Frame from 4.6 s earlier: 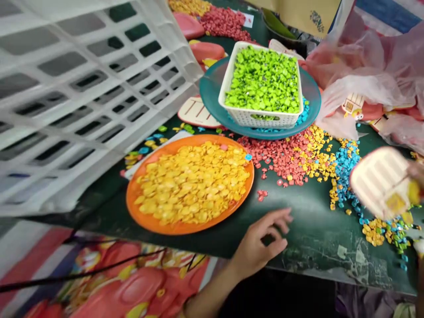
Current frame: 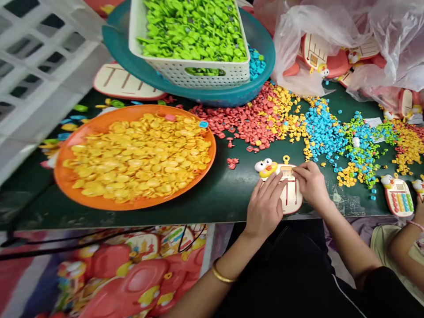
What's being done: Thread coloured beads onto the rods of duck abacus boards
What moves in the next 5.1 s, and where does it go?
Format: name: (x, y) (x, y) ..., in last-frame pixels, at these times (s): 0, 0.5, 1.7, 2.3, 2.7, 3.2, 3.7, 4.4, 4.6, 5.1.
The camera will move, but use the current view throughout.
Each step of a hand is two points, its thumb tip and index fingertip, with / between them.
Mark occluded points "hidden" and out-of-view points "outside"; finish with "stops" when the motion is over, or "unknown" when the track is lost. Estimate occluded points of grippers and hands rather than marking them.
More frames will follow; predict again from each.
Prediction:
left hand: (277, 197)/(289, 179) (277, 199)/(288, 179) (282, 196)/(275, 201) (283, 199)/(281, 191) (281, 195)/(284, 182) (282, 191)/(284, 179) (281, 190)/(284, 178) (281, 192)/(283, 179) (282, 196)/(280, 184) (291, 207)/(287, 195)
right hand: (297, 172)/(291, 173) (289, 184)/(285, 183) (299, 177)/(291, 174) (234, 175)/(232, 169) (325, 135)/(328, 128) (314, 133)/(314, 125) (351, 143)/(350, 131) (371, 144)/(371, 143) (352, 153)/(351, 149) (237, 177)/(230, 178)

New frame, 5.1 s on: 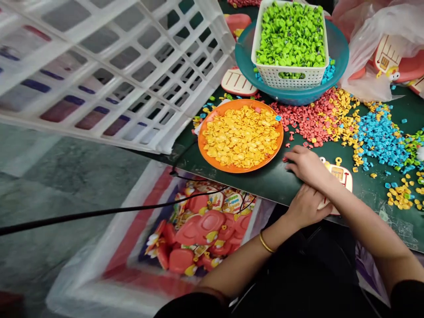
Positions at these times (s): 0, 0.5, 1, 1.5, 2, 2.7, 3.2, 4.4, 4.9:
cream duck abacus board: (335, 187) (332, 183) (335, 184) (327, 182) stops
left hand: (334, 203)/(331, 191) (334, 198)/(332, 174) (334, 197)/(336, 177) (330, 192)/(324, 178) (321, 185)/(320, 176) (325, 186)/(324, 181) (327, 190)/(338, 180) (331, 187)/(333, 177) (331, 189)/(328, 182)
right hand: (292, 162)/(287, 162) (350, 172)/(343, 170) (354, 165)/(351, 162) (342, 166)/(336, 166) (329, 183)/(319, 181) (336, 174)/(327, 171) (352, 163)/(349, 161) (348, 166)/(345, 164) (343, 177)/(334, 173)

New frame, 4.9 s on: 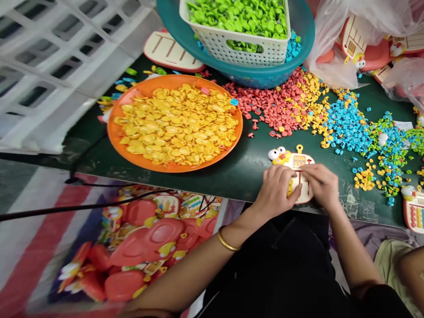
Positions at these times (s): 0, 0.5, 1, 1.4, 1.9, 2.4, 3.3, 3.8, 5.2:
cream duck abacus board: (297, 178) (301, 176) (300, 176) (301, 178) (301, 181) (302, 180) stops
left hand: (301, 185)/(298, 177) (304, 186)/(317, 173) (304, 185)/(297, 179) (305, 187)/(304, 172) (304, 185)/(297, 178) (306, 185)/(312, 178) (306, 187)/(316, 184) (314, 194)/(304, 185) (313, 195)/(309, 181)
right hand: (313, 171)/(304, 168) (316, 162)/(310, 156) (316, 172)/(310, 166) (313, 167)/(306, 163) (308, 177)/(301, 173) (312, 170)/(307, 167) (321, 170)/(312, 166) (311, 179)/(303, 179) (320, 161)/(317, 162)

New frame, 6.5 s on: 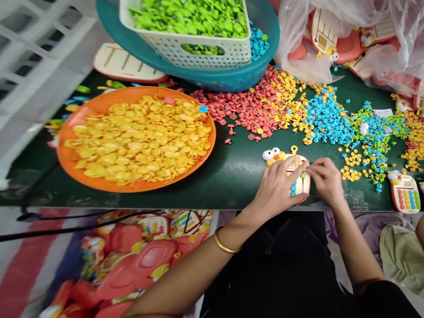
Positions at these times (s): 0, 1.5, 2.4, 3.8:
left hand: (306, 193)/(305, 166) (312, 195)/(303, 168) (310, 195)/(307, 168) (279, 167)/(264, 146)
right hand: (317, 160)/(312, 162) (305, 162)/(303, 164) (337, 154)/(335, 151) (327, 168)/(324, 168)

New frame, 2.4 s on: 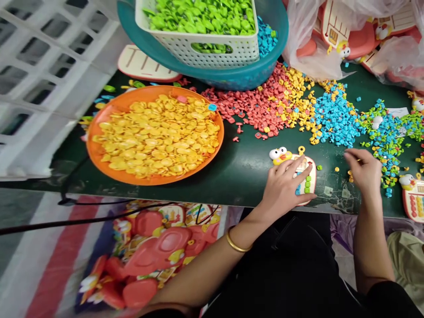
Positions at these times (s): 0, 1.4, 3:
left hand: (315, 196)/(313, 169) (285, 167)/(271, 145) (300, 126)/(296, 80)
right hand: (345, 155)/(343, 152) (334, 169)/(331, 169) outside

